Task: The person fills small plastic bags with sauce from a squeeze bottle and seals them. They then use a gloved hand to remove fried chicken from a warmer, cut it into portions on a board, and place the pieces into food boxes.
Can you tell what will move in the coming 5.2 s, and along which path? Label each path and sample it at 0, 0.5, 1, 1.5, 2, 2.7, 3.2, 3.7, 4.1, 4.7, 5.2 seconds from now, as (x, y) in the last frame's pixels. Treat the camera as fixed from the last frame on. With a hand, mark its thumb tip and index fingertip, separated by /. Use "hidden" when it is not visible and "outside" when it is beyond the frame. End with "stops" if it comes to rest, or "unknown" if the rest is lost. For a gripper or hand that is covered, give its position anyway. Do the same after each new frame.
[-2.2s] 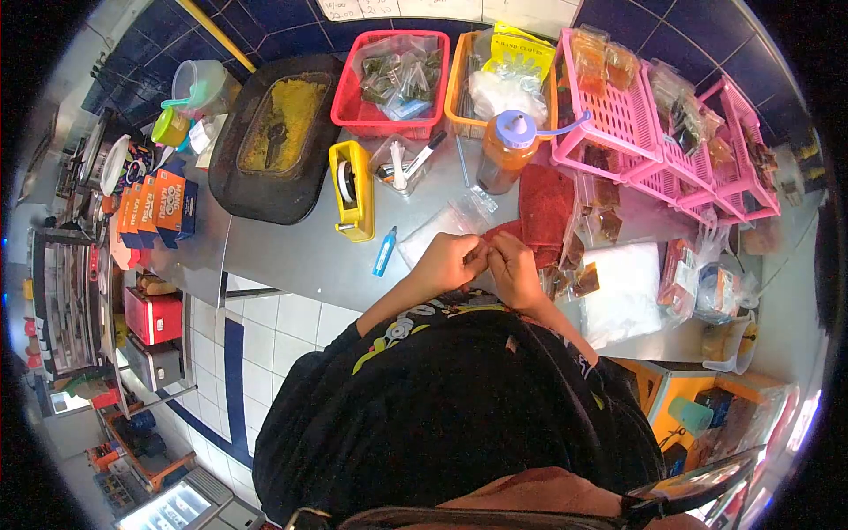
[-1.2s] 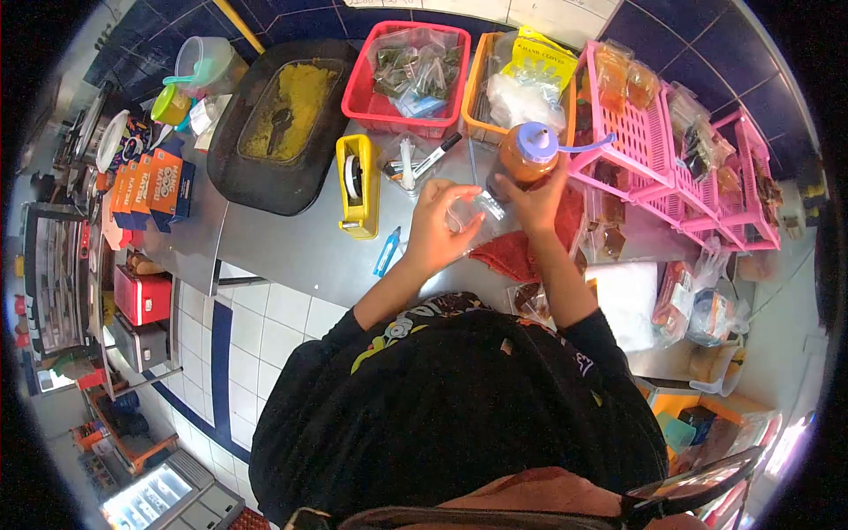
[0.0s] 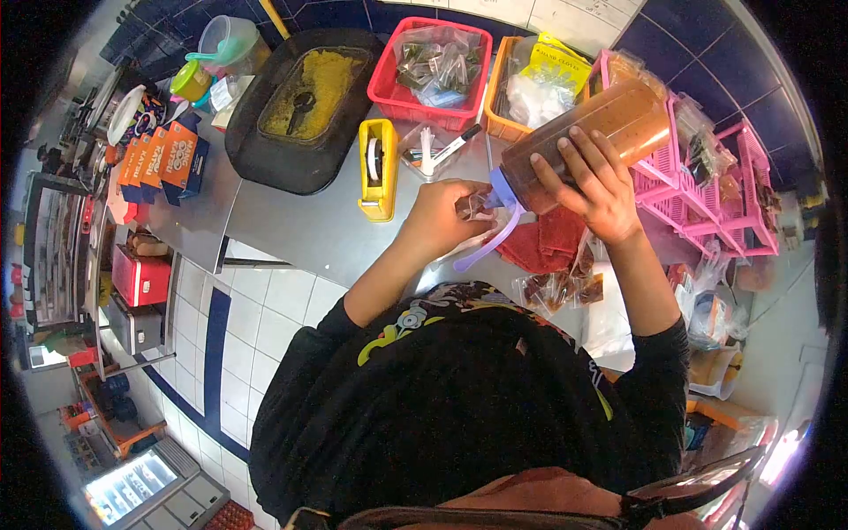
sauce squeeze bottle with purple cap: (580, 146) (570, 164) (547, 152) stops
small clear plastic bag: (476, 207) (473, 206) (475, 194) (499, 216) (511, 228) (506, 258) (593, 245) hidden hidden hidden hidden
small clear plastic bag: hidden hidden hidden hidden hidden hidden hidden hidden (508, 214) (494, 238) (490, 238)
left hand: (488, 224)/(487, 195) (493, 224)/(487, 192) (467, 172)/(473, 158) (501, 227)/(502, 221) (497, 228)/(500, 224) (502, 261)/(504, 257) (503, 263)/(498, 243) (495, 275)/(490, 259) (504, 267)/(500, 252) (493, 239)/(498, 233) (490, 244)/(481, 246)
right hand: (565, 178)/(534, 160) (563, 185)/(545, 153) (524, 165)/(572, 142) (518, 224)/(517, 220) (534, 232)/(536, 233) (509, 253)/(509, 258) (600, 231)/(603, 221) (517, 205)/(521, 197) (518, 213)/(521, 213) (497, 245)/(512, 247) (497, 248)/(497, 237)

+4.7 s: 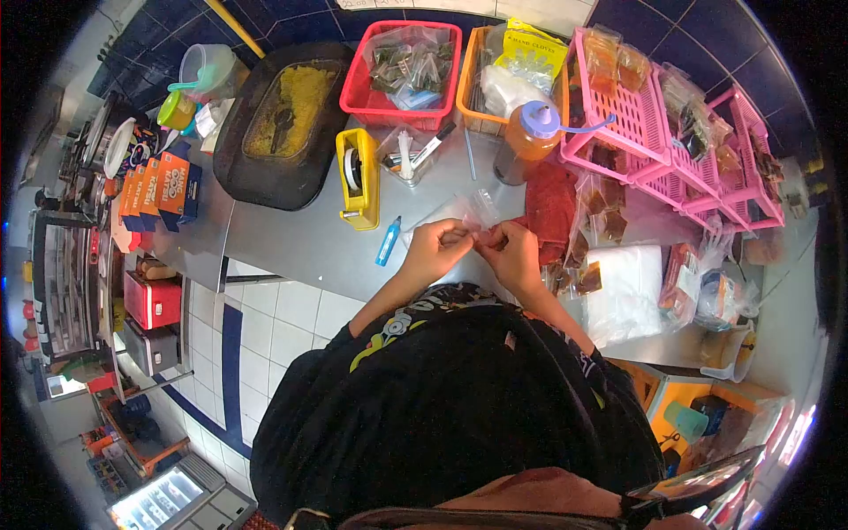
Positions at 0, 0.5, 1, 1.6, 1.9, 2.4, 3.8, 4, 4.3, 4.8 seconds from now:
sauce squeeze bottle with purple cap: (526, 143) (526, 143) (526, 143) (526, 143) (526, 143) (530, 135) (535, 150) (526, 169) (521, 160) (528, 161)
small clear plastic bag: (473, 237) (465, 238) (472, 242) (475, 241) (474, 230) (450, 202) (444, 224) (443, 222) (455, 229) (463, 253)
left hand: (472, 239)/(477, 232) (467, 244)/(458, 247) (472, 243)/(468, 253) (476, 249)/(465, 264) (473, 230)/(469, 204) (468, 200)/(459, 182) (462, 243)/(454, 217) (462, 236)/(455, 215) (462, 229)/(466, 205) (461, 256)/(468, 247)
right hand: (478, 244)/(494, 244) (473, 249)/(472, 237) (479, 247)/(485, 244) (484, 236)/(489, 234) (486, 230)/(479, 217) (504, 147)/(545, 131) (537, 175)/(507, 150) (530, 179)/(513, 150) (499, 184)/(529, 150) (505, 224)/(509, 204)

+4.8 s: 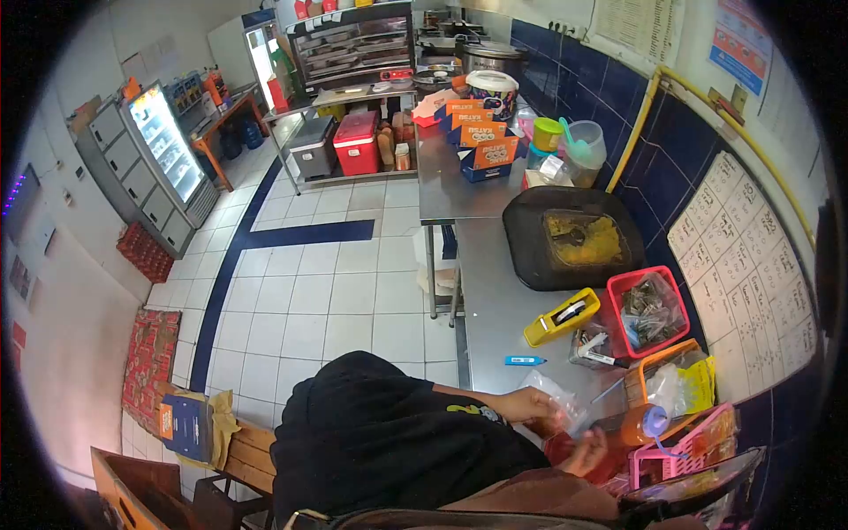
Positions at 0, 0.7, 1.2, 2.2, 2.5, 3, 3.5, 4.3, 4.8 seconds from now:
small clear plastic bag: (556, 416) (523, 432) (450, 439) hidden hidden hidden hidden hidden hidden
left hand: (556, 415)/(561, 418) (518, 424)/(520, 426) (442, 429)/(448, 432) (205, 153)/(215, 150) (253, 100)/(251, 103) (279, 62)/(279, 62) (318, 95)/(316, 90) (328, 88)/(332, 90) (317, 78)/(325, 77)
right hand: (584, 435)/(596, 432) (526, 441)/(526, 442) (445, 434)/(450, 440) (474, 136)/(483, 126) (373, 98)/(374, 89) (352, 87)/(353, 83) (340, 80)/(344, 78) (326, 87)/(327, 86) (316, 83)/(319, 82)

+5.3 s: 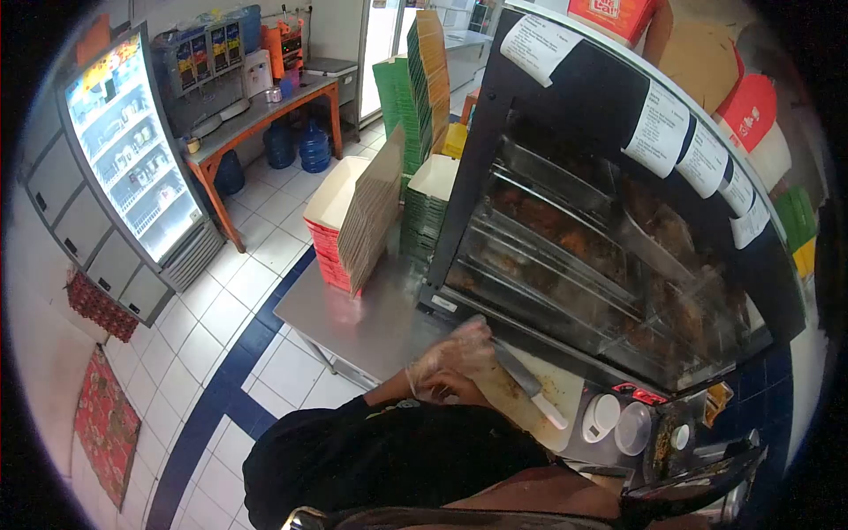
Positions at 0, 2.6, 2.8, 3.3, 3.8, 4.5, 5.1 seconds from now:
sliding glass warmer door: (678, 294) (649, 282) stops
left hand: (478, 370)/(494, 340) (648, 349)/(646, 336) (644, 343)/(648, 330) (741, 339)/(751, 330) (740, 338)/(747, 331) (730, 308)/(737, 297) (715, 318)/(722, 308)
right hand: (432, 398)/(431, 390) (684, 431)/(683, 427) (684, 428)/(683, 425) (686, 432)/(686, 429) (688, 433)/(687, 431) (684, 443)/(682, 441) (687, 429)/(685, 428)

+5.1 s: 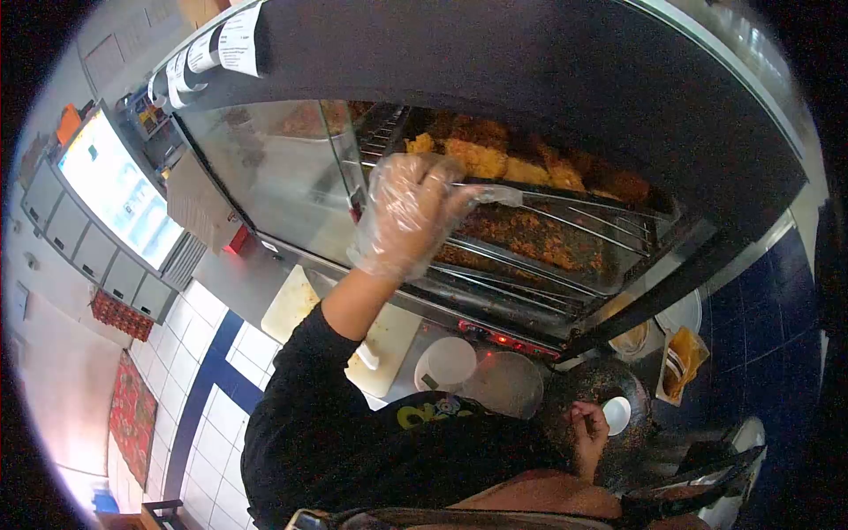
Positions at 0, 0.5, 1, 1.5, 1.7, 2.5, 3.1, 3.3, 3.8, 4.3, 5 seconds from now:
left hand: (467, 194)/(454, 170) (465, 205)/(449, 190) (346, 179)/(334, 158) (405, 154)/(410, 147) (406, 148)/(405, 135) (566, 182)/(566, 154) (494, 123)/(495, 87) (469, 115)/(473, 80) (505, 145)/(486, 120) (433, 116)/(400, 110) (565, 201)/(541, 182)
right hand: (575, 410)/(576, 408) (560, 391)/(562, 393) (554, 406)/(556, 407) (555, 416)/(555, 414) (567, 431)/(567, 430) (580, 425)/(580, 421) (597, 436)/(597, 432) (601, 438)/(601, 433) (606, 428)/(606, 424) (609, 419)/(606, 416) (607, 414)/(606, 411)

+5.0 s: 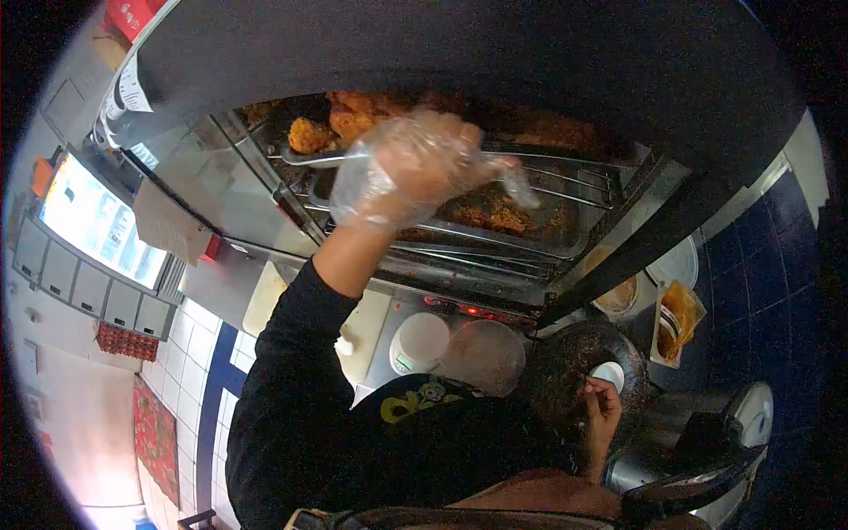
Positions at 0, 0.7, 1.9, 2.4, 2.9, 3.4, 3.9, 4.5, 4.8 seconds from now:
metal tray of fried chicken: (444, 130) (460, 189) stops
breaded fried chicken piece: hidden (492, 197) (492, 197) (492, 197) (492, 197) (492, 197) (492, 197) (498, 189) (456, 158)
left hand: (490, 157)/(455, 140) (373, 179)/(355, 188) (487, 128)/(501, 109) (455, 166)/(472, 139) (397, 156)/(395, 124) (377, 100)/(362, 78) (410, 139)/(403, 107) (514, 198)/(514, 157) (427, 113)/(406, 119)
right hand: (590, 388)/(589, 383) (593, 378)/(594, 375) (602, 371)/(603, 367) (603, 371)/(605, 368) (593, 370)/(595, 367) (588, 370)/(591, 366) (587, 366)/(589, 363) (589, 373)/(591, 369) (598, 375)/(600, 371)

